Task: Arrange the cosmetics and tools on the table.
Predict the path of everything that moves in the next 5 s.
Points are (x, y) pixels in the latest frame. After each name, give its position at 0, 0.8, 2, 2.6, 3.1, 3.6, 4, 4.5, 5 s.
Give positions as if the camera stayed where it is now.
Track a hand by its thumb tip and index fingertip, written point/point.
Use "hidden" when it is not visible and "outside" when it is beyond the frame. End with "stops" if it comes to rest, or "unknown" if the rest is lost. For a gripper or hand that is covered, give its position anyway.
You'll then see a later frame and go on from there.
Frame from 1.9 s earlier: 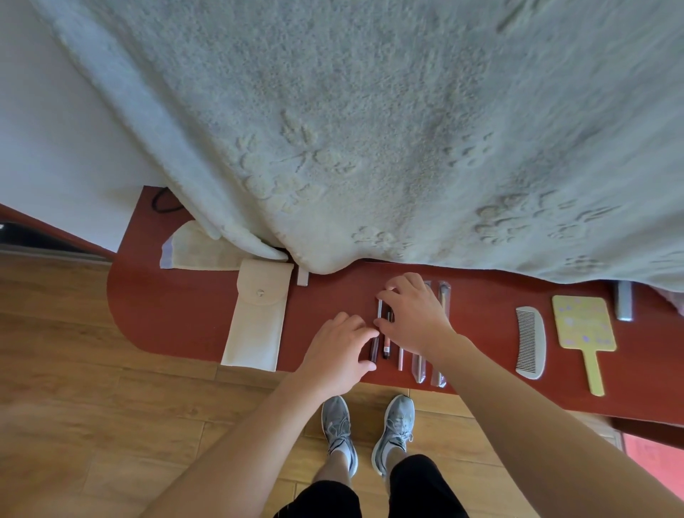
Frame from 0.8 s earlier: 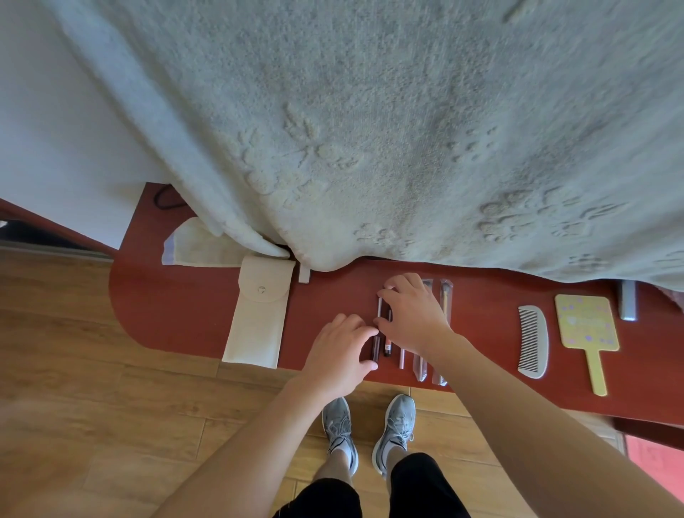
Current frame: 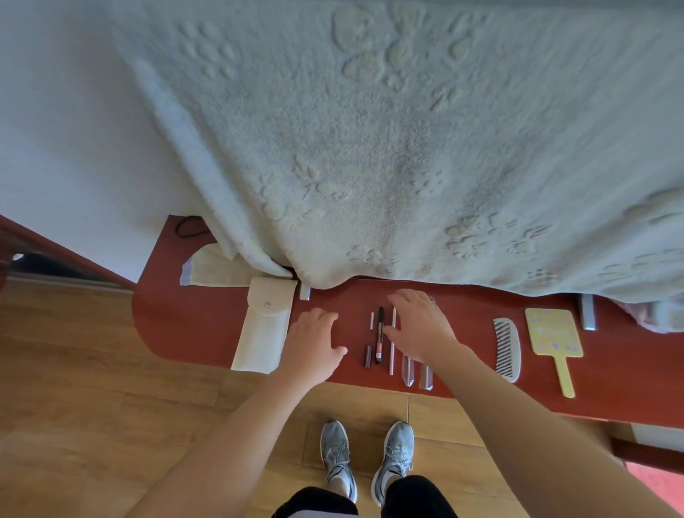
cream snap pouch: (264, 325) (267, 324) (288, 329) (330, 334) (338, 327) stops
left hand: (347, 339)/(337, 305) (292, 331)/(255, 317) (308, 336)/(274, 317) (349, 339)/(317, 315) (357, 333)/(324, 311) (361, 332)/(323, 311) (358, 328)/(322, 306) (358, 330)/(322, 306) (371, 325)/(346, 292)
right hand: (386, 322)/(388, 294) (436, 349)/(445, 312) (434, 354)/(443, 316) (434, 353)/(443, 316) (434, 351)/(443, 314) (435, 352)/(443, 315) (435, 352)/(444, 314) (435, 352)/(445, 315) (446, 344)/(460, 310)

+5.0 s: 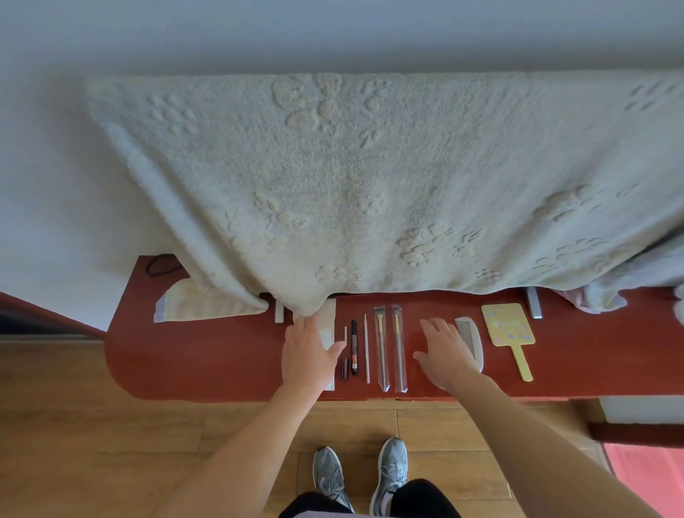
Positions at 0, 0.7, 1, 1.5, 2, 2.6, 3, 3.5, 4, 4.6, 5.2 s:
white comb: (470, 344) (470, 344) (470, 344) (472, 345) (465, 344) (427, 343) stops
yellow hand mirror: (510, 332) (510, 332) (510, 332) (512, 333) (508, 330) (469, 330) (462, 332) stops
left hand: (343, 337)/(318, 309) (458, 346)/(439, 304) (490, 361)/(469, 319) (500, 366)/(480, 339) (485, 361)/(472, 341) (448, 358)/(433, 341) (444, 359)/(429, 342) (443, 357)/(428, 338) (441, 356)/(426, 334) (442, 361)/(426, 336) (445, 333)/(430, 312)
right hand: (414, 347)/(423, 314) (506, 350)/(521, 323) (522, 356)/(535, 334) (522, 363)/(524, 344) (520, 362)/(519, 346) (481, 361)/(480, 340) (472, 361)/(472, 345) (469, 360)/(468, 345) (465, 360)/(468, 344) (463, 358)/(468, 344) (486, 339)/(489, 328)

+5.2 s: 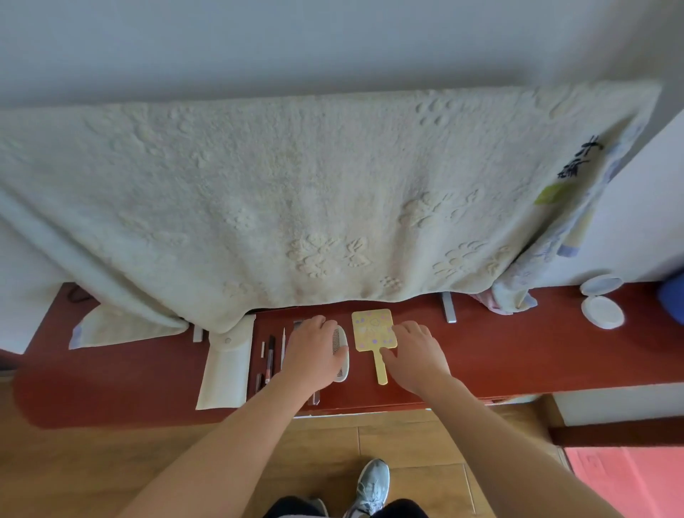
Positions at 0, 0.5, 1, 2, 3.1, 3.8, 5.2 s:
open white round compact: (603, 304) (603, 304) (603, 304) (603, 304) (603, 304) (601, 304) (486, 325)
left hand: (345, 340)/(335, 321) (325, 328)/(319, 303) (330, 350)/(328, 338) (589, 360)/(571, 343) (618, 323)/(591, 295) (596, 352)/(568, 315) (466, 370)/(445, 335)
right hand: (383, 344)/(392, 333) (395, 342)/(402, 336) (433, 373)/(437, 362) outside (651, 316)/(652, 302) (599, 326)/(612, 305) (484, 352)/(496, 322)

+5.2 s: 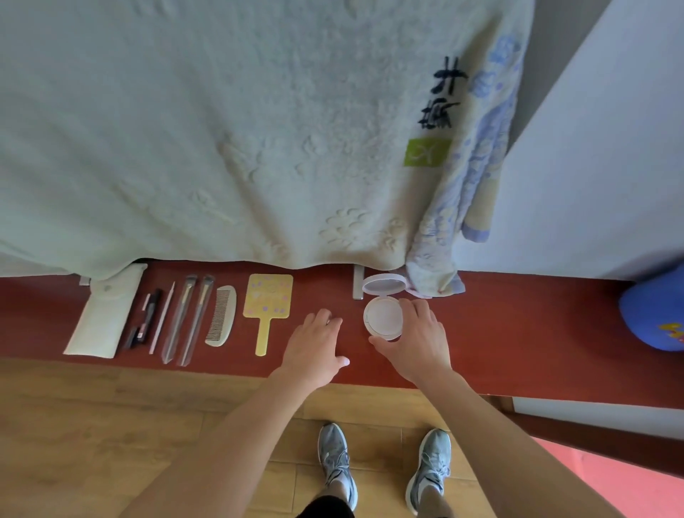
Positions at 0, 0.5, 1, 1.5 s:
open white round compact: (384, 308) (334, 308) (320, 310) (321, 311)
left hand: (351, 354)/(341, 312) (311, 354)/(305, 316) (303, 356)/(297, 324) (304, 356)/(297, 325)
right hand: (371, 337)/(398, 306) (319, 336)/(349, 306) (305, 339)/(335, 311) (311, 342)/(337, 309)

